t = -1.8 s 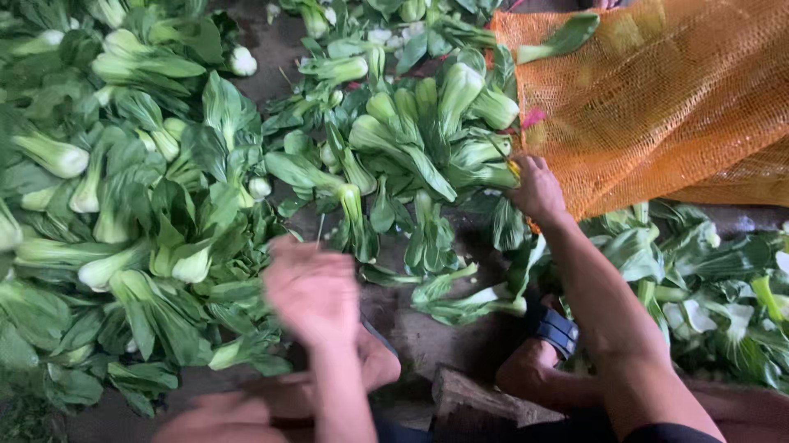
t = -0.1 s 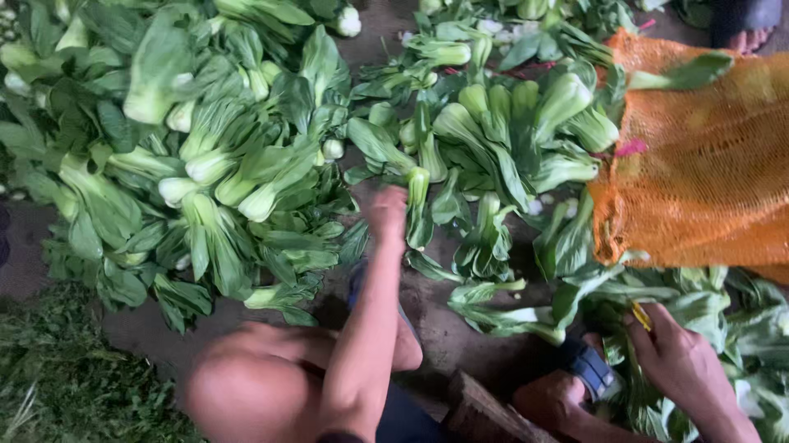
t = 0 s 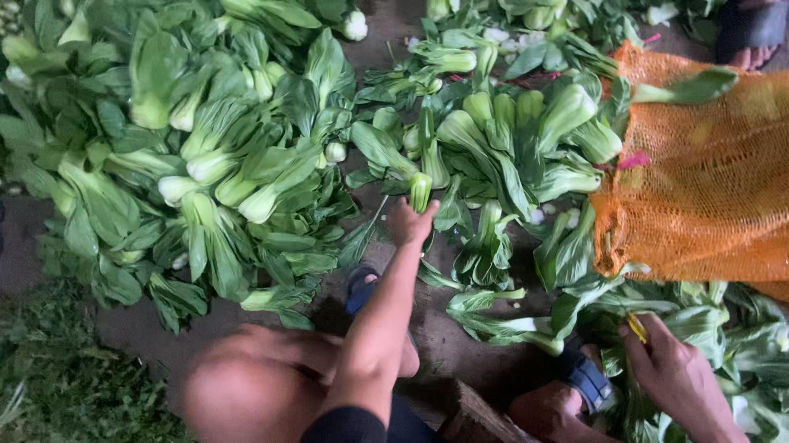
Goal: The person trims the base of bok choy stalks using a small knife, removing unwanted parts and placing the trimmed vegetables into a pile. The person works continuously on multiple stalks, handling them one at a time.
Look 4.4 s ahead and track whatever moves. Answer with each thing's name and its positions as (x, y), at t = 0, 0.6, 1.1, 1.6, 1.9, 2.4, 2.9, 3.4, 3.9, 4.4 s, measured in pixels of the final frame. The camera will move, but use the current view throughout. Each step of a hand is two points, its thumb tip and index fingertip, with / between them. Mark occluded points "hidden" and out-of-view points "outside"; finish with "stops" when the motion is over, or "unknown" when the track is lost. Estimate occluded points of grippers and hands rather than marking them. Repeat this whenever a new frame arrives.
yellow-handled knife: (636, 327) (643, 343) (645, 374) (645, 384) (676, 386) (670, 372) (633, 358) (621, 393) (688, 396) (767, 426)
small slender bok choy: (420, 193) (580, 348) (571, 346) (580, 368) (559, 344) (489, 221) (539, 319) (543, 355) (543, 359) (575, 364)
small leafy bok choy: (488, 240) (488, 240) (488, 240) (488, 240) (488, 240) (488, 240) (576, 313) (591, 352) (587, 377) (682, 419)
left hand: (435, 193)/(413, 191) (585, 385)/(587, 342) (585, 380)/(589, 354) (599, 402)/(596, 367) (566, 359)/(558, 333) (517, 222)/(490, 222) (566, 336)/(562, 304) (571, 385)/(575, 343) (577, 404)/(579, 365) (612, 407)/(611, 348)
right hand: (624, 335)/(633, 321) (605, 371)/(612, 337) (643, 404)/(645, 377) (650, 416)/(661, 397) (670, 394)/(677, 386) (655, 374)/(659, 361) (635, 402)/(634, 373) (638, 430)/(657, 392) (656, 410)/(666, 382) (674, 434)/(707, 400)

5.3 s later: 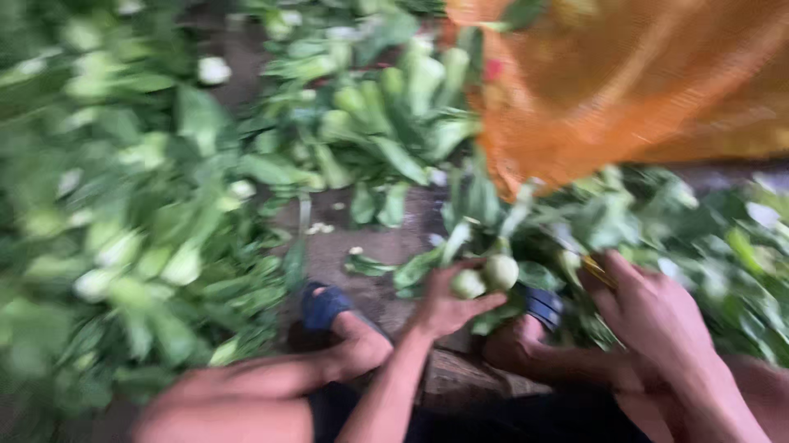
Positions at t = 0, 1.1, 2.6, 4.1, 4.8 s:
yellow-handled knife: (592, 266) hidden (525, 219) (595, 234) (632, 210)
large thick bok choy: (355, 133) (355, 133) (475, 249) (460, 250) (90, 204)
left hand: (496, 302)/(488, 267) (414, 156)/(419, 155) (488, 281)/(444, 225) (466, 281)/(458, 250) (343, 159)/(336, 151)

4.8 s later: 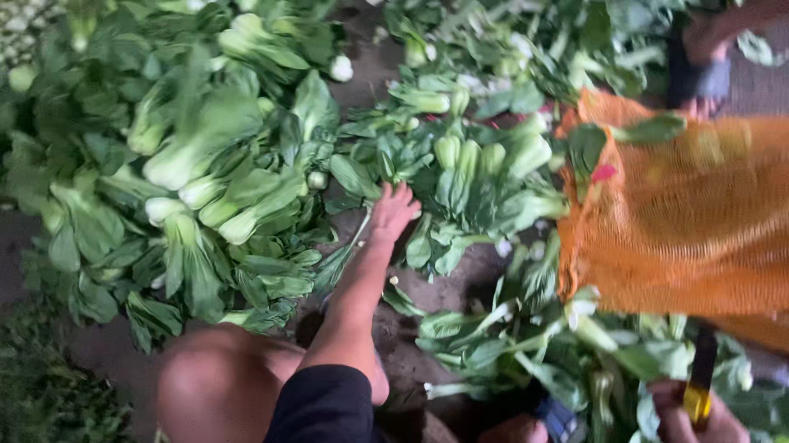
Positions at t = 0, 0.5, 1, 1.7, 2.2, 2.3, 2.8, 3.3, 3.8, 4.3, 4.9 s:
yellow-handled knife: (699, 388) (615, 384) (570, 414) (643, 402) (661, 383) (657, 385) (617, 377) (609, 388) (623, 425) (688, 429) (645, 420)
large thick bok choy: (187, 154) (209, 183) stops
long pale bok choy: (394, 170) (486, 278) (556, 400) (548, 388) (112, 120) (130, 126) stops
plump bok choy: (357, 181) (357, 181) (357, 181) (357, 181) (389, 211) (380, 209) (412, 263) (462, 297) (512, 431) (517, 426) (511, 422)
bok choy with brownish base: hidden hidden hidden hidden hidden hidden hidden (498, 293) (565, 410) (599, 397) (540, 369)
left hand: (420, 203)/(417, 193) (492, 301)/(481, 260) (536, 418)/(534, 367) (541, 414)/(539, 365) (387, 225)/(398, 206) (370, 214)/(387, 193) (397, 270)/(412, 258) (476, 313)/(476, 292) (539, 422)/(531, 399) outside/(553, 416) (515, 442)/(533, 407)
right hand: (669, 398)/(660, 390) (595, 396)/(599, 381) outside/(595, 433) (628, 408)/(638, 406) (630, 390)/(625, 384) (627, 387)/(622, 382) (594, 391)/(593, 387) (582, 408)/(580, 382) outside/(584, 389) (617, 425)/(625, 389) outside/(663, 415)

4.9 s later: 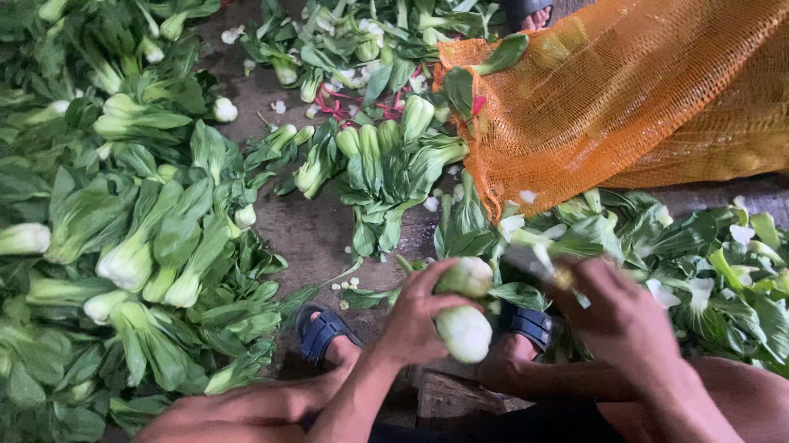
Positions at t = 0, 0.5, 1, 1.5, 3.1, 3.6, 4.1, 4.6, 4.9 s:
yellow-handled knife: (549, 273) (508, 308) (547, 291) (549, 285) hidden (610, 246) (581, 256) (583, 248) (536, 254)
plump bok choy: (464, 332) (475, 350) (491, 368) (487, 343) hidden hidden hidden hidden hidden
bok choy with brownish base: (466, 277) (484, 292) (497, 287) (482, 289) (266, 238) (173, 278) (55, 329) stops
green-stemmed bok choy: hidden hidden (400, 197) (400, 197) (400, 197) (400, 197) (408, 200) (431, 247) (491, 265)
left hand: (471, 346)/(472, 310) (478, 364)/(489, 331) (494, 368)/(504, 331) (477, 350)/(492, 317) (282, 212)/(283, 213) (335, 192)/(336, 192) (392, 208)/(400, 191) (420, 255)/(422, 236) (471, 293)/(485, 262)
right hand: (548, 307)/(558, 262) (527, 332)/(535, 288) (511, 317)/(520, 273) (548, 311)/(549, 274) unknown

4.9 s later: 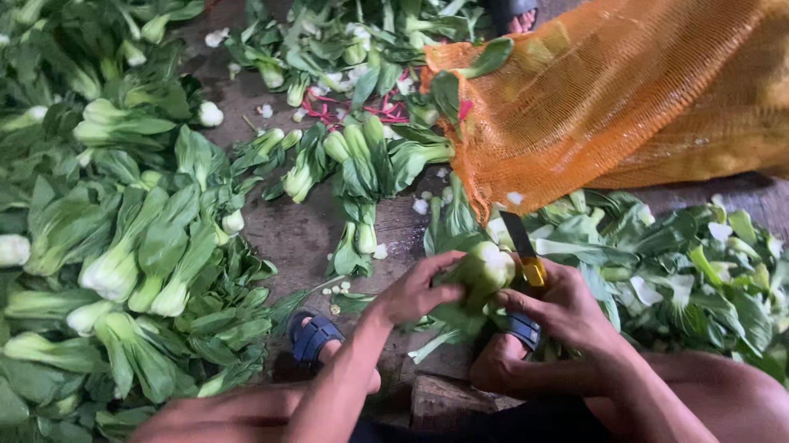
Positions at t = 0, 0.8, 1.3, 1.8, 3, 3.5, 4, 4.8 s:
yellow-handled knife: (526, 258) (498, 306) (538, 295) (531, 267) (494, 205) (560, 210) (569, 258) (510, 284)
green-stemmed bok choy: (483, 271) (466, 291) (494, 310) (497, 292) hidden hidden hidden hidden
large leafy bok choy: (302, 176) (302, 176) (302, 176) (302, 176) (340, 189) (499, 222) (481, 261) (470, 269)
left hand: (464, 299)/(477, 267) (468, 331)/(475, 298) (492, 355)/(497, 308) (509, 333)/(515, 294) (351, 204)/(316, 191) (492, 279)/(458, 200) (481, 290)/(459, 229) (484, 308)/(463, 254)
right hand: (507, 299)/(500, 271) (517, 348)/(514, 293) (518, 337)/(509, 294) (516, 301)/(533, 259) (478, 220)/(478, 204) (514, 249)/(510, 216) (516, 287)/(525, 272) (518, 344)/(516, 292)

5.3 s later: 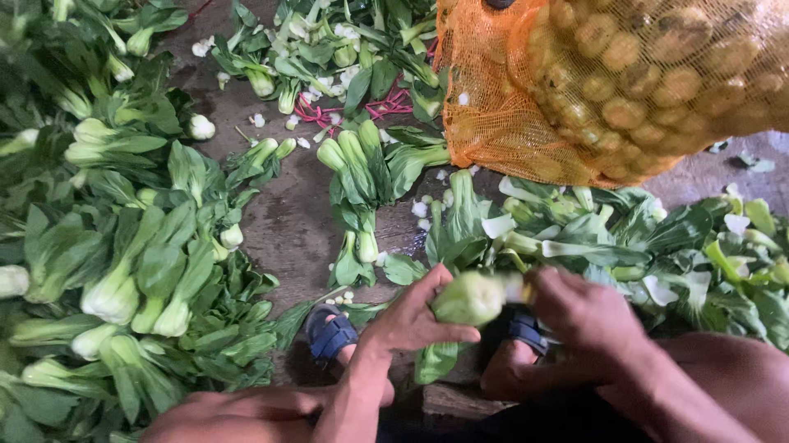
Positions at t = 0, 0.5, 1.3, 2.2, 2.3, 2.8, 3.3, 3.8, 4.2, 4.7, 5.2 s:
yellow-handled knife: (520, 290) (586, 255) (560, 242) (577, 233) (571, 231) (520, 249) (506, 278) (503, 288) (522, 275) (516, 251) (498, 265)
large leafy bok choy: (470, 299) (525, 283) (472, 273) (247, 156) hidden hidden hidden hidden hidden hidden hidden
small pale bok choy: (366, 244) (366, 244) (366, 244) (366, 244) (366, 244) (431, 238) (465, 273) (459, 294) (483, 315) (344, 235) (416, 258)
tiny bok choy: (348, 260) (348, 260) (348, 260) (348, 260) (348, 260) (348, 260) (348, 260) (348, 260) (348, 260) (359, 264) (428, 237)
left hand: (470, 344)/(459, 300) (473, 271)/(483, 267) (493, 307)/(486, 251) (288, 225)/(291, 217) (322, 219)/(323, 215) (427, 238)/(434, 225) (471, 296)/(461, 267) (460, 321)/(460, 292) (482, 317)/(473, 294) (359, 237)/(341, 238) (438, 264)/(419, 246)
right hand: (520, 344)/(529, 287) (543, 299)/(542, 259) (523, 262)/(511, 252) (546, 255)/(551, 259) (543, 256)/(547, 257) (497, 269)/(498, 248) (497, 302)/(493, 274) (520, 338)/(513, 285) (497, 313)/(500, 283) (499, 275)/(508, 256) (503, 316)/(482, 268)

